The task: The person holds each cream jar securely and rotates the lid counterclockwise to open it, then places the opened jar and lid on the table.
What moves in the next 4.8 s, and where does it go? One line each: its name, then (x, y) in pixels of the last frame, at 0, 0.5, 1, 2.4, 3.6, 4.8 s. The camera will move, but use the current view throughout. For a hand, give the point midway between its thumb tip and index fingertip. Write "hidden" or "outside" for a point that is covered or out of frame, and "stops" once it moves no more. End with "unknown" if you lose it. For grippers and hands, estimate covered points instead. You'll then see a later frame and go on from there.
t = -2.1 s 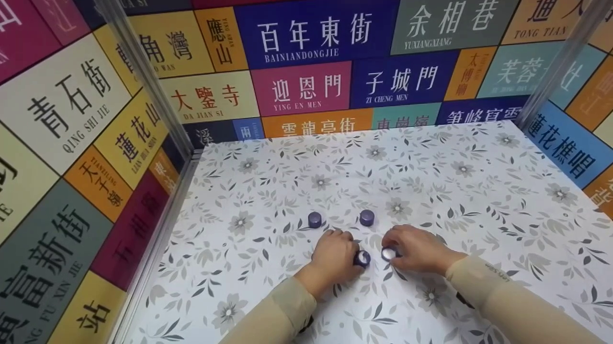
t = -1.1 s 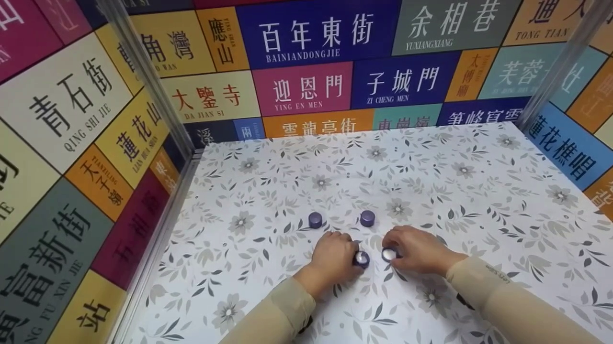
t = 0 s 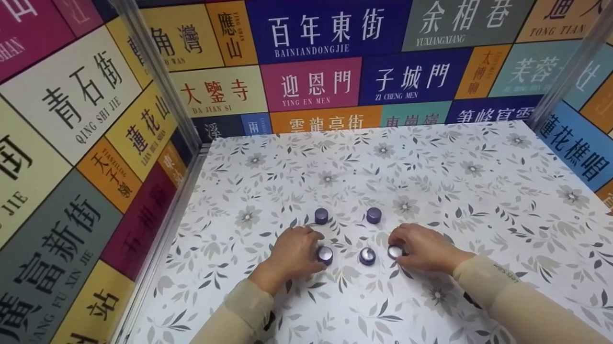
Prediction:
purple jar lid: (326, 253) (325, 253) (325, 253) (333, 250) (333, 246) (335, 244)
right hand: (399, 248) (399, 248) (401, 248) (348, 240) (340, 244) (341, 242)

